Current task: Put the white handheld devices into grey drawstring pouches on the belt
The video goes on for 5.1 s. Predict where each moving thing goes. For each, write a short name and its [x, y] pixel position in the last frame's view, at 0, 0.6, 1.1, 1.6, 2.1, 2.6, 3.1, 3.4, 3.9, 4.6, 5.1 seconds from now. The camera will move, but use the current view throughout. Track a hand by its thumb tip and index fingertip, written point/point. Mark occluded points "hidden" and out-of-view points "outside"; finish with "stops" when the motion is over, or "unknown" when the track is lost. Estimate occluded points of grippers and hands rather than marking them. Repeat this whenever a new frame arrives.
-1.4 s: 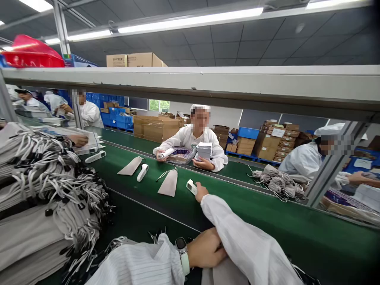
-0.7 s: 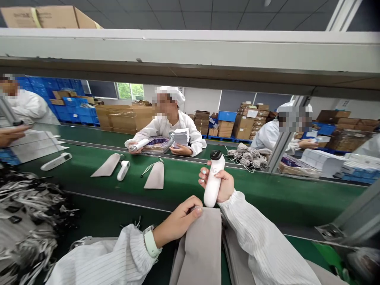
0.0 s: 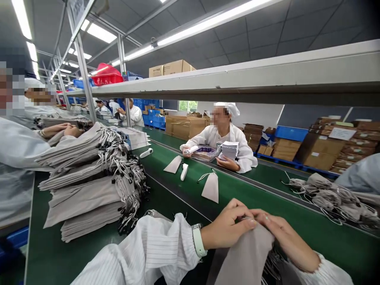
grey drawstring pouch: [246, 257] [281, 280] [302, 230] [289, 227] outside stops
white handheld device: [184, 171] [184, 171] [184, 171] [184, 171] [184, 171] [184, 171] [238, 186] [259, 198] hidden hidden hidden
grey drawstring pouch: hidden hidden outside outside outside [237, 263] [264, 247] [302, 263] [299, 267] [297, 271] [293, 221]
left hand: [257, 223]/[256, 225] [254, 210]/[251, 225] [247, 260]/[247, 251] [235, 248]/[240, 251] [233, 244]/[237, 247] [234, 246]/[235, 246] [250, 221]/[238, 223] [258, 225]/[248, 230] [251, 213]/[244, 217] [260, 217]/[257, 231] [230, 245]/[241, 245]
right hand: [260, 216]/[252, 230] [285, 206]/[278, 200] [297, 208]/[309, 203] [287, 223]/[291, 211] [297, 199]/[298, 192] [225, 194]/[226, 190] [242, 190]/[241, 190] [265, 208]/[267, 182] [249, 212]/[243, 224] [237, 242]/[235, 227] [289, 215]/[298, 220]

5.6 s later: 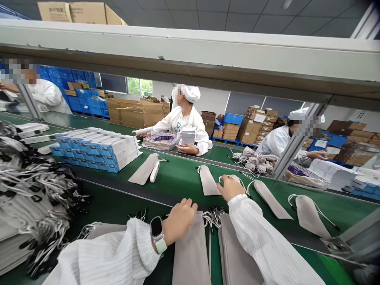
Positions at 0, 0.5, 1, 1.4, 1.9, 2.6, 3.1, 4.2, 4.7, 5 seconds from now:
grey drawstring pouch: [237, 184] [230, 203] stops
white handheld device: [154, 171] [154, 171] [165, 171] [208, 156] [223, 158] [223, 180] [223, 178] hidden hidden hidden
grey drawstring pouch: [191, 252] [176, 255] [171, 250] [175, 249] [188, 248] [209, 252] [207, 245] [210, 242] [240, 177] [260, 185]
grey drawstring pouch: hidden hidden hidden hidden hidden hidden hidden hidden [206, 260] [201, 255]
left hand: [188, 219]/[194, 217] [188, 222]/[191, 219] [194, 215]/[196, 218] [183, 219]/[193, 213] [183, 219]/[192, 213] [207, 216]/[199, 221] [210, 209]/[201, 212] [209, 202]/[210, 226] [206, 214]/[205, 218] [195, 218]/[198, 212]
right hand: [219, 183]/[222, 180] [184, 181]/[186, 179] [176, 179]/[178, 175] [218, 167]/[221, 163] [224, 166]/[229, 157] [215, 173]/[222, 160] [219, 170]/[226, 162] [227, 176]/[221, 182] [252, 165]/[257, 163] [256, 189]/[264, 189]

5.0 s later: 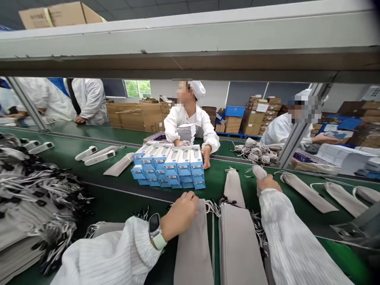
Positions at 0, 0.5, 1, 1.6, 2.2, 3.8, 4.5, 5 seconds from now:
grey drawstring pouch: [261, 176] [286, 200] [286, 200] [286, 200] [286, 200] [286, 200] hidden hidden
white handheld device: hidden hidden hidden [152, 167] [152, 167] [175, 156] [202, 161] hidden
grey drawstring pouch: [193, 247] [185, 248] [181, 246] [181, 246] [181, 246] [185, 226] [189, 222] [202, 221]
left hand: [196, 213]/[198, 207] [192, 215]/[196, 213] [191, 210]/[195, 209] [189, 211]/[195, 209] [190, 210]/[196, 208] [188, 211]/[192, 210] [198, 182]/[194, 185] [199, 182]/[194, 190]
right hand: [258, 180]/[266, 179] [208, 182]/[207, 180] [197, 207]/[192, 204] [197, 208]/[192, 206] [197, 208]/[191, 206] [186, 168]/[186, 153] [204, 162]/[208, 151] [219, 158]/[217, 169]

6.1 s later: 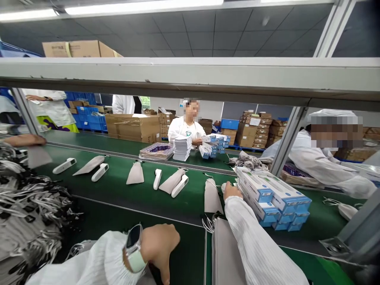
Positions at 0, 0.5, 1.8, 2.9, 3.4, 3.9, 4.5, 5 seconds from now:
grey drawstring pouch: [228, 188] [293, 211] [293, 211] [293, 211] [293, 211] [293, 211] [293, 211] hidden
white handheld device: [179, 186] [189, 183] [189, 198] hidden hidden hidden hidden hidden
grey drawstring pouch: hidden [185, 271] [185, 250] [193, 195] [195, 202] stops
white handheld device: [157, 178] [157, 178] [157, 178] hidden [204, 180] [205, 181] [183, 209] hidden
grey drawstring pouch: hidden hidden hidden [176, 232] [176, 245] [176, 261] [170, 237] [192, 226]
right hand: [227, 190]/[228, 186] [178, 191]/[182, 190] [189, 189]/[189, 187] [191, 179]/[199, 174] [206, 188]/[206, 180] [205, 174]/[216, 161] [181, 198]/[178, 207] [193, 186]/[194, 193]

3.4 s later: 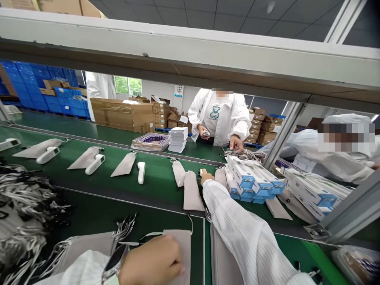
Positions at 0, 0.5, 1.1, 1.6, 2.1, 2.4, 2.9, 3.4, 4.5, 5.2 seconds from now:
white handheld device: [203, 173] [205, 174] [182, 207] hidden hidden hidden hidden hidden hidden hidden
grey drawstring pouch: [183, 248] [181, 265] [172, 254] [198, 239] [221, 188] [230, 179] [313, 199] stops
white handheld device: [141, 172] [141, 172] [141, 172] [141, 172] [141, 172] [141, 172] [188, 176] [211, 180] [218, 187] hidden
grey drawstring pouch: hidden hidden hidden hidden hidden hidden [205, 265] [204, 268] [212, 262] [197, 238]
stack of grey pouches: [224, 261] [224, 261] [224, 261] [224, 261] [224, 261] [239, 260] [206, 277] stops
right hand: [203, 181]/[203, 173] [205, 168]/[216, 154] [181, 192]/[177, 201] [192, 179]/[192, 186] [190, 185]/[188, 177] [220, 170]/[232, 167] [189, 182]/[189, 175] [206, 177]/[213, 161] [206, 180]/[210, 166] [214, 174]/[215, 184]

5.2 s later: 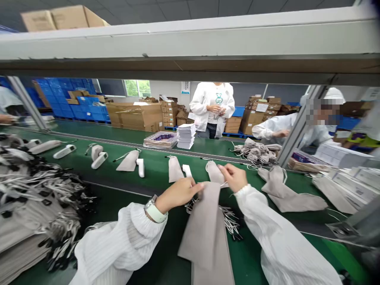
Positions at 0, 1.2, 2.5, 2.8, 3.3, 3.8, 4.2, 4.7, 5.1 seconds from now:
grey drawstring pouch: [202, 226] [298, 196] stops
white handheld device: [187, 172] [204, 174] hidden hidden hidden hidden hidden hidden hidden
grey drawstring pouch: [217, 268] [213, 250] [185, 227] [208, 223] [232, 175] [258, 190] stops
white handheld device: [141, 167] [141, 167] [141, 167] [141, 167] [141, 167] [193, 174] [201, 166] [209, 168] hidden
grey drawstring pouch: hidden hidden [217, 253] [217, 253] [217, 253] [215, 246] [215, 245] [212, 234] [203, 228]
left hand: [207, 186]/[201, 195] [207, 213]/[206, 207] [201, 181]/[198, 185] [211, 187]/[209, 200] [212, 197]/[210, 201] [208, 219]/[213, 210] [208, 215]/[202, 211] [211, 192]/[205, 197] [204, 179]/[203, 184]
right hand: [220, 167]/[222, 177] [204, 182]/[204, 174] [205, 174]/[204, 187] [226, 162]/[224, 169] [232, 165]/[239, 157] [203, 181]/[201, 173] [204, 170]/[210, 159] [213, 162]/[216, 154] [205, 170]/[206, 187]

